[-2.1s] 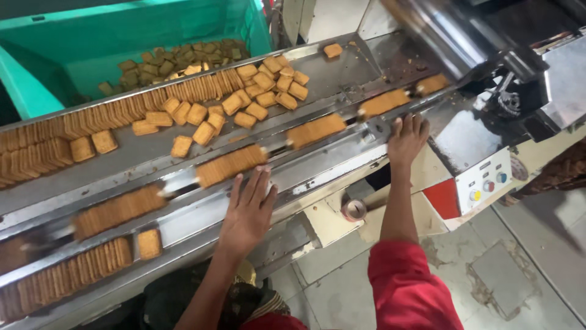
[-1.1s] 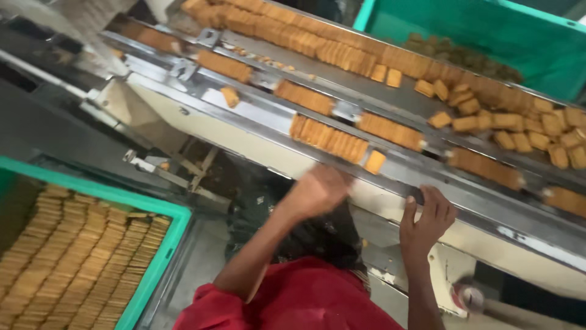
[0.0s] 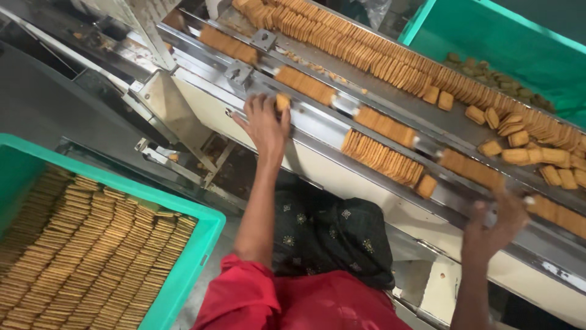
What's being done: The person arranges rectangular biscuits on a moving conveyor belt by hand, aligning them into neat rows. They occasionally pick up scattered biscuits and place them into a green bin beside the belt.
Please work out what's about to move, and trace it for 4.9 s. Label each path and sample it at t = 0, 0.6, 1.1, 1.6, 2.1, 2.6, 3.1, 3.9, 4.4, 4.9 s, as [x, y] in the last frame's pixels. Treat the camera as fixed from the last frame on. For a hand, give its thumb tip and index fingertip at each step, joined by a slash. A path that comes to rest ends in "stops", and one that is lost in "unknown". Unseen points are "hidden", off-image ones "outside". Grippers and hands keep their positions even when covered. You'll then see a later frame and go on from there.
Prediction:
row of upright biscuits: [383, 159] [383, 159] [383, 159] [383, 159] [379, 156] [382, 156] [353, 138] [368, 155] [389, 164] [411, 173]
rectangular golden biscuit: [283, 102] [307, 125] [310, 130] [328, 131] hidden hidden hidden hidden hidden hidden
rectangular golden biscuit: [426, 186] [431, 186] [447, 191] [420, 180] hidden hidden hidden hidden hidden hidden
short stack of biscuits: hidden hidden hidden hidden hidden [404, 166] [410, 149] hidden hidden hidden
left hand: [287, 108]/[273, 97] [307, 127]/[303, 117] [309, 134]/[306, 120] [315, 148]/[329, 119] [345, 154]/[347, 128] [348, 158]/[366, 145] [361, 156]/[365, 145] [379, 174]/[386, 150] [461, 139]/[460, 127] [475, 147]/[477, 130]
right hand: [480, 200]/[494, 193] [423, 197]/[442, 189] [438, 201]/[455, 189] [414, 186]/[426, 171] [395, 181]/[409, 165] [355, 160]/[374, 144] [395, 159]/[420, 142] [500, 153]/[517, 139] [551, 172]/[566, 164] [523, 170]/[542, 162]

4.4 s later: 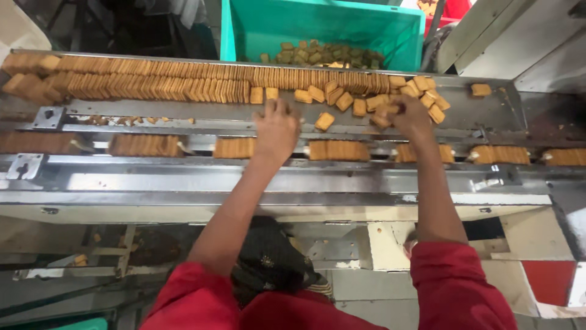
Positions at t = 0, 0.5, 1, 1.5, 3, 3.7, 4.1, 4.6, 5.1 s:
row of upright biscuits: [232, 187] [255, 185] [280, 183] [291, 192] [221, 194] [214, 189] [218, 182] [163, 188] [146, 185]
rectangular golden biscuit: hidden [367, 120] [350, 180] [462, 153] hidden hidden hidden hidden hidden
rectangular golden biscuit: hidden hidden [365, 106] [365, 106] [322, 125] hidden hidden hidden hidden
left hand: [297, 125]/[292, 114] [320, 123]/[316, 107] [308, 191]/[304, 165] [317, 197]/[306, 174] [260, 188]/[253, 172] [224, 199]/[194, 172] [225, 194]/[210, 174] [225, 195]/[212, 170] [209, 186]/[195, 166]
right hand: [384, 116]/[392, 104] [367, 123]/[376, 110] [345, 181]/[350, 167] [462, 155]/[471, 148] [322, 118]/[330, 116] [258, 196]/[267, 172] [245, 193]/[247, 172] [220, 198]/[228, 172] [170, 104]/[184, 86]

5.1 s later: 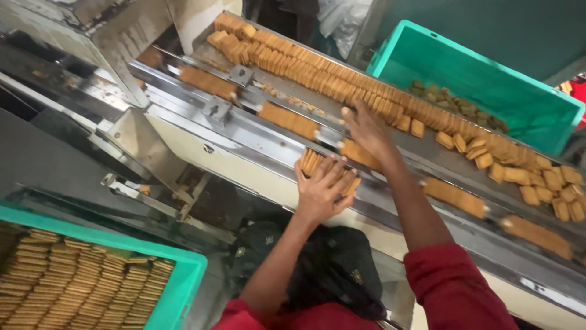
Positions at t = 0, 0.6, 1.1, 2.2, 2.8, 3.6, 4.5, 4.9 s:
right hand: [342, 109]/[354, 98] [289, 80]/[290, 65] [271, 73]/[273, 71] [405, 172]/[400, 154] [482, 173]/[490, 173] [475, 153]/[478, 150] [453, 138]/[467, 135] [386, 154]/[391, 146]

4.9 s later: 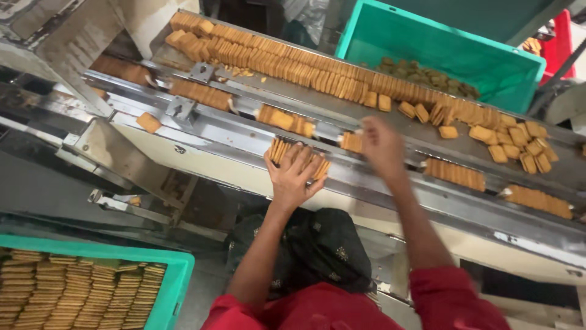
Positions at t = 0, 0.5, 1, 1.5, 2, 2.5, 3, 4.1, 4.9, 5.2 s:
row of upright biscuits: [299, 159] [298, 160] [298, 162] [301, 164] [299, 167] [342, 166] [324, 163] [322, 163] [322, 155] [285, 143]
rectangular golden biscuit: hidden [373, 148] [440, 165] hidden hidden hidden hidden hidden hidden hidden
rectangular golden biscuit: hidden hidden hidden hidden hidden hidden hidden [513, 189] [353, 165] hidden
left hand: [325, 176]/[321, 156] [324, 175]/[319, 157] [324, 176]/[321, 159] [326, 177]/[320, 163] [320, 174]/[315, 158] [364, 186]/[367, 164] [350, 188]/[349, 169] [347, 179]/[349, 160] [349, 181]/[345, 149] [315, 161]/[306, 134]
right hand: [360, 133]/[365, 125] [377, 153]/[376, 144] [449, 172]/[448, 175] outside outside [395, 189]/[407, 180] [357, 186]/[362, 168] [522, 194]/[528, 194] [347, 170]/[352, 162] [318, 171]/[315, 157]

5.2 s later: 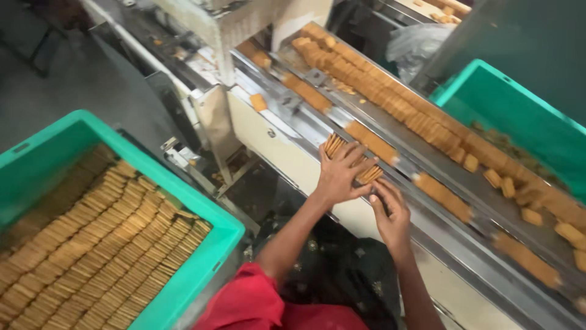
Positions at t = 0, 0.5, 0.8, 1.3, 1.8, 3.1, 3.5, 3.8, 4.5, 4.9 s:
row of upright biscuits: [353, 160] [322, 127] [318, 122] [322, 123] [345, 148] [318, 121] [316, 118] [315, 119] [315, 114] [321, 132]
rectangular golden biscuit: [258, 103] [258, 103] [259, 94] [365, 144] hidden hidden hidden hidden hidden hidden
rectangular golden biscuit: hidden hidden hidden hidden hidden hidden hidden [185, 59] [341, 149] hidden
left hand: [372, 187]/[375, 160] [348, 154]/[348, 123] [344, 150]/[342, 121] [348, 150]/[345, 121] [362, 176]/[365, 143] [327, 143]/[330, 115] [209, 65]/[208, 58] [218, 60]/[213, 56] [333, 153]/[336, 143] [324, 147]/[320, 112]
right hand: [372, 197]/[375, 183] [266, 145]/[259, 123] [256, 115]/[250, 95] [363, 147]/[369, 137] [369, 178]/[379, 166] [337, 148]/[348, 136] [346, 145]/[349, 138] [347, 146]/[346, 142] [341, 157]/[352, 142] [338, 163]/[355, 149]

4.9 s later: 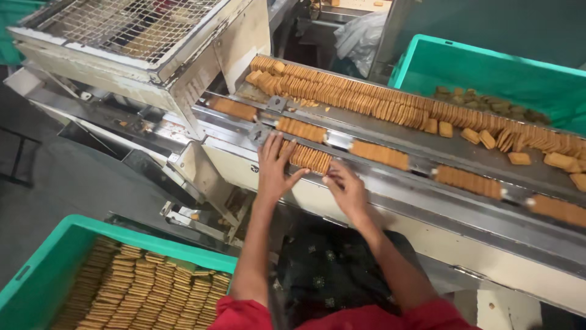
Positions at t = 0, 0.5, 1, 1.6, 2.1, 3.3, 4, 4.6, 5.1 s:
row of upright biscuits: [300, 156] [371, 184] [376, 188] [367, 184] [367, 184] [384, 185] [371, 188] [374, 186] [376, 185]
rectangular golden biscuit: hidden hidden [420, 206] [560, 219] hidden hidden hidden hidden hidden
rectangular golden biscuit: hidden hidden hidden hidden hidden hidden [270, 108] [270, 108] [440, 167]
left hand: [309, 168]/[292, 138] [395, 212]/[392, 182] [400, 211]/[387, 174] [320, 172]/[321, 161] [312, 172]/[306, 160] [384, 201]/[376, 165] [398, 205]/[388, 172] stops
right hand: [327, 177]/[338, 158] [398, 200]/[404, 195] [429, 212]/[434, 202] [572, 229]/[579, 231] [424, 208]/[432, 196] [420, 203]/[430, 192] [513, 166]/[518, 162] [447, 145]/[461, 133] [428, 173]/[443, 169]

